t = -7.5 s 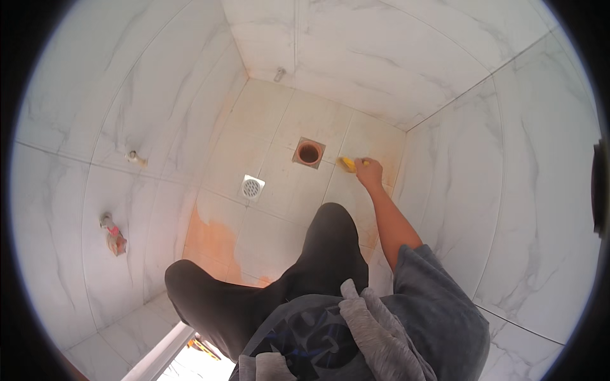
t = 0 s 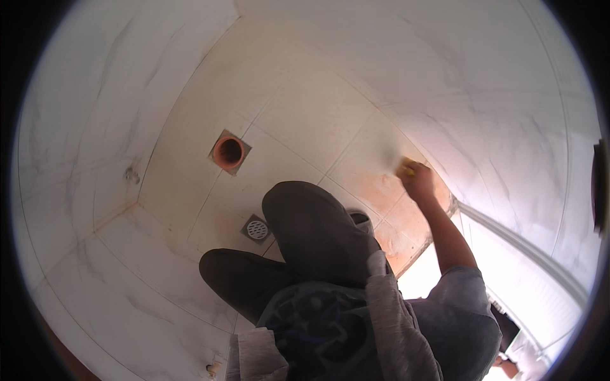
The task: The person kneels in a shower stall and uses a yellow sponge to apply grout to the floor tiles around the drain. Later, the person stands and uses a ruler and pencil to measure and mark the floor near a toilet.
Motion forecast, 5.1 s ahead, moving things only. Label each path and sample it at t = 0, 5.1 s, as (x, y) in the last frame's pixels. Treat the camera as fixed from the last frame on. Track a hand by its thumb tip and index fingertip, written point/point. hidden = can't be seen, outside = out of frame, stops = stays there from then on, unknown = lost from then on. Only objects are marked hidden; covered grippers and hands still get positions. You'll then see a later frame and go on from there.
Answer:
yellow paintbrush: (403, 167) (417, 170)
right hand: (402, 171)/(402, 165) (421, 175)/(421, 172)

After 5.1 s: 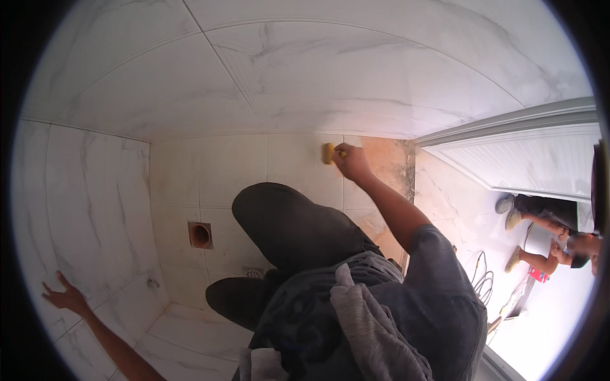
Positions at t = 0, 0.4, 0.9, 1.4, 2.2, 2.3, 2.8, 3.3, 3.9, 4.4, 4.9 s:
yellow paintbrush: (331, 152) (336, 166) (334, 181) (368, 195) (359, 226) (385, 231) (405, 236) (403, 209) (376, 201) (380, 157) (386, 148)
left hand: (54, 271)/(41, 282) (184, 303)/(186, 305) (214, 324)/(216, 325) (187, 308)/(189, 309) (141, 270)/(139, 265) (141, 267)/(138, 262) (170, 276)/(167, 275) (181, 283)/(178, 282) (199, 305)/(197, 306) (201, 316)/(199, 317) (211, 320)/(210, 322)
right hand: (336, 154)/(337, 151) (340, 167)/(341, 163) (342, 183)/(340, 179) (369, 197)/(371, 194) (363, 227)/(364, 224) (386, 234)/(388, 231) (410, 239)/(410, 235) (407, 220)/(406, 216) (388, 198)/(385, 195) (392, 154)/(390, 150) (395, 148)/(396, 147)

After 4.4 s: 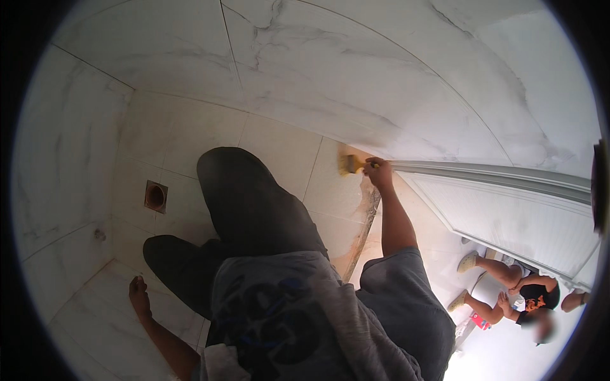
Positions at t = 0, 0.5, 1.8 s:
yellow paintbrush: (353, 165) (362, 159) (341, 154)
left hand: (138, 277)/(136, 278) (147, 284)/(146, 285) (159, 282)/(147, 289)
right hand: (365, 165)/(365, 161) (370, 161)/(371, 160) (347, 137)/(349, 139)

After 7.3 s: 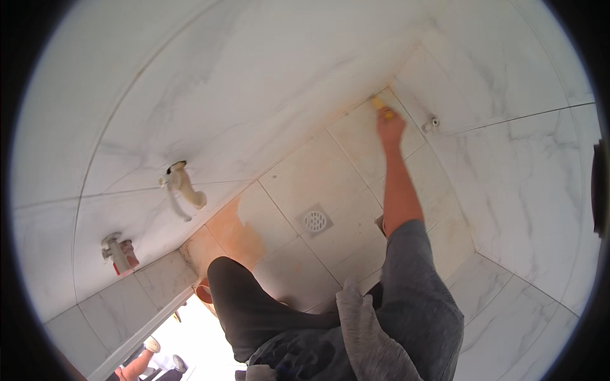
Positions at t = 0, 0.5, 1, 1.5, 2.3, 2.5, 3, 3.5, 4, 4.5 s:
yellow paintbrush: (380, 107) (385, 118) (305, 179) (369, 164) (286, 185) (377, 136) (321, 161) (251, 213) (299, 218) (354, 204)
right hand: (376, 112)/(383, 116) (384, 122)/(378, 123) (323, 183)/(317, 190) (355, 170)/(359, 172) (304, 178)/(309, 177) (374, 145)/(377, 148) (334, 161)/(336, 162) (262, 215)/(262, 211) (319, 211)/(321, 208) (368, 205)/(369, 198)

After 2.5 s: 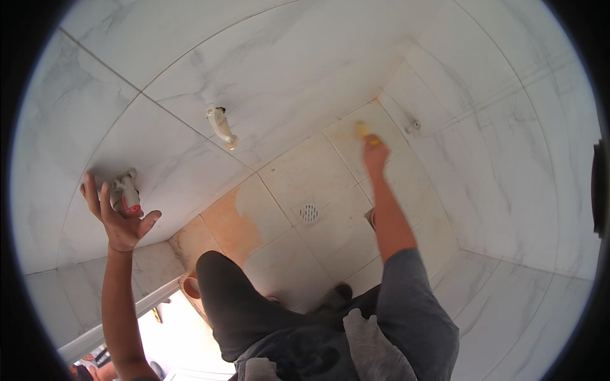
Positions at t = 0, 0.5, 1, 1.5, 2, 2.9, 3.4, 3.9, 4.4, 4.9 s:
yellow paintbrush: (365, 132) (315, 152) (246, 199) (291, 206) (344, 194) (354, 183) (365, 163) (372, 160) (263, 222) (245, 215)
left hand: (159, 213)/(104, 185) (163, 211)/(107, 179) (167, 206)/(111, 171) (168, 206)/(112, 169) (166, 204)/(110, 166) (163, 202)/(110, 164) (163, 201)/(109, 164) (163, 199)/(108, 161) (166, 193)/(113, 156) (167, 199)/(115, 153)
right hand: (363, 140)/(364, 143) (327, 152)/(328, 153) (257, 201)/(256, 198) (312, 199)/(313, 197) (357, 194)/(358, 188) (369, 187)/(368, 186) (383, 167)/(379, 170) (380, 164)/(380, 162) (283, 210)/(283, 212) (259, 202)/(264, 203)

